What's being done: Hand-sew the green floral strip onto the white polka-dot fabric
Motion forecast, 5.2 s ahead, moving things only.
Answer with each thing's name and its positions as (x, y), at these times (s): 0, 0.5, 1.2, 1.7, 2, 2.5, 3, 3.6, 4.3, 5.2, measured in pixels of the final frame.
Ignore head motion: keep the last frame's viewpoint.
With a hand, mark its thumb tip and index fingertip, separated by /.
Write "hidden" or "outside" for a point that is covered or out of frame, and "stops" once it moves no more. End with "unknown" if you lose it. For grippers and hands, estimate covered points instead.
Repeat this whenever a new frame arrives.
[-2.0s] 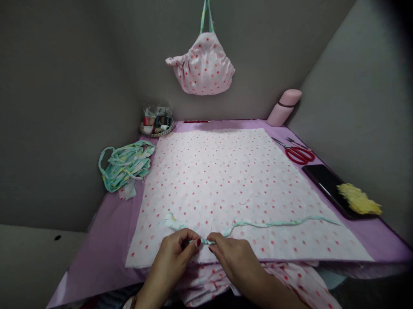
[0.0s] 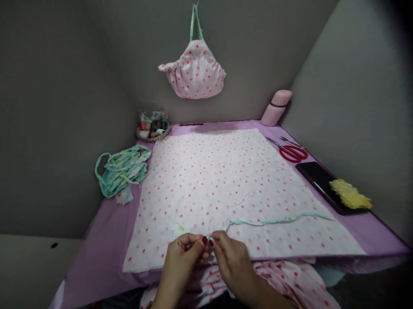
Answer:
green floral fabric strip: (237, 222) (241, 222) (233, 225) (262, 225) (235, 232) (218, 239) (238, 232) (238, 229) (225, 221) (237, 218)
sewing needle with white thread: (208, 240) (209, 239) (203, 188) (188, 223) (225, 155) (197, 236) (237, 145) (243, 144) hidden hidden
left hand: (209, 238)/(206, 243) (207, 236)/(205, 242) (200, 233)/(194, 241) (199, 236)/(194, 242) (198, 242)/(194, 246) (200, 240)/(195, 243) (198, 244)/(196, 247) (200, 239)/(194, 245) (198, 245)/(203, 248) (163, 239)/(169, 230)
right hand: (216, 243)/(208, 243) (211, 239)/(207, 229) (202, 186)/(195, 181) (190, 220)/(189, 223) (223, 135)/(220, 139) (200, 241)/(195, 235) (239, 145)/(237, 148) (245, 145)/(243, 144) (234, 218)/(227, 216) (211, 238)/(211, 246)

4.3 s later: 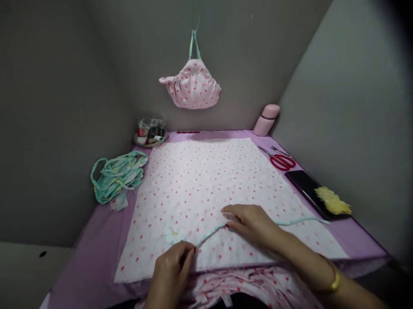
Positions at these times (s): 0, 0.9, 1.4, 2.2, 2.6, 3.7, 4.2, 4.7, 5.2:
green floral fabric strip: (219, 227) (231, 224) (234, 223) stops
left hand: (193, 252)/(197, 255) (158, 246)/(164, 237) (183, 245)/(185, 255) (181, 254)/(178, 265) (182, 264)/(181, 266) (180, 263)/(184, 268) (180, 260)/(185, 249) (174, 265)/(185, 260) (189, 259)/(190, 257)
right hand: (228, 224)/(222, 223) (206, 244)/(206, 254) stops

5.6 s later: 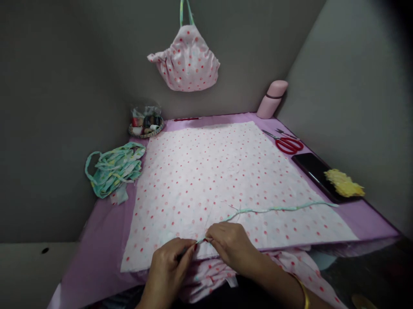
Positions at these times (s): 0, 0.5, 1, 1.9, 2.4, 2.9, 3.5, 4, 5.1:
green floral fabric strip: (239, 211) (238, 213) (238, 214) (239, 216) (239, 215) (240, 214) (240, 217) (240, 217) (237, 220)
sewing needle with white thread: hidden (203, 241) (200, 241) (199, 243) (203, 241) (203, 241) (202, 242) (200, 240) (204, 228)
left hand: (193, 246)/(199, 246) (191, 244)/(197, 245) (191, 245)/(197, 246) (194, 248)/(197, 248) (194, 248)/(198, 245) (193, 248)/(200, 242) (192, 240)/(200, 241) (191, 242)/(199, 239) (199, 231)/(202, 231)
right hand: (210, 235)/(210, 243) (209, 242)/(205, 247) (208, 241)/(202, 245) (206, 243)/(201, 247) (209, 241)/(206, 244) (210, 241)/(204, 248) (210, 242)/(201, 249) (209, 242)/(198, 244) (208, 231)/(207, 237)

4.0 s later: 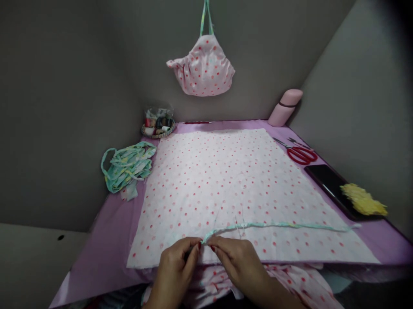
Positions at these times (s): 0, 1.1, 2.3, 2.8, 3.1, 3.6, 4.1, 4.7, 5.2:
green floral fabric strip: (249, 225) (245, 227) (251, 228) (252, 229) (245, 224) (233, 221) (247, 224) stops
sewing needle with white thread: (206, 245) (210, 232) hidden hidden hidden (197, 208) (276, 149) (212, 193) (266, 150)
left hand: (197, 245)/(205, 243) (206, 235)/(209, 235) (202, 231)/(207, 233) (200, 226)/(206, 230) (189, 211)/(194, 210) (197, 218)/(204, 217) stops
right hand: (216, 247)/(204, 248) (215, 236)/(213, 242) unknown

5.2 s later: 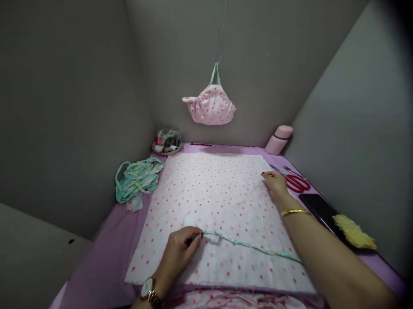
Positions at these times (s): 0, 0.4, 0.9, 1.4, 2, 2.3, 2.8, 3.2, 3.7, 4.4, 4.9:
green floral fabric strip: (245, 245) (245, 245) (246, 245) (225, 235) (250, 228) stops
sewing needle with white thread: (263, 175) (213, 212) (214, 212) hidden hidden hidden hidden hidden hidden hidden hidden
left hand: (200, 235)/(204, 236) (199, 235)/(204, 236) (199, 236)/(204, 236) (193, 232)/(197, 231) (206, 250)/(208, 250) (204, 253)/(207, 253) (175, 250)/(178, 255) (173, 249)/(184, 242) (185, 254)/(192, 247) (192, 253)/(193, 256) (191, 254)/(199, 254)
right hand: (264, 169)/(265, 170) (219, 209)/(216, 205) (214, 211)/(215, 215) (231, 236)/(231, 241) (217, 246)/(212, 240) (215, 248)/(213, 254) stops

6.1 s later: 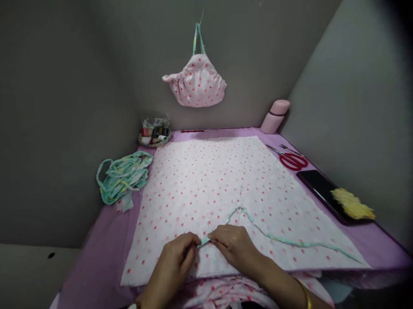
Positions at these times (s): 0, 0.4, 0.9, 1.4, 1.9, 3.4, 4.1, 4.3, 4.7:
left hand: (192, 243)/(200, 247) (190, 246)/(198, 238) (189, 248)/(197, 251) (198, 248)/(199, 252) (200, 248)/(204, 246) (195, 244)/(201, 243) (194, 244)/(200, 243) (194, 245)/(200, 242) (194, 248)/(201, 243)
right hand: (213, 235)/(209, 240) (213, 234)/(210, 239) (213, 235)/(209, 240) (211, 235)/(208, 240) (211, 238)/(207, 242) (215, 247)/(203, 245) stops

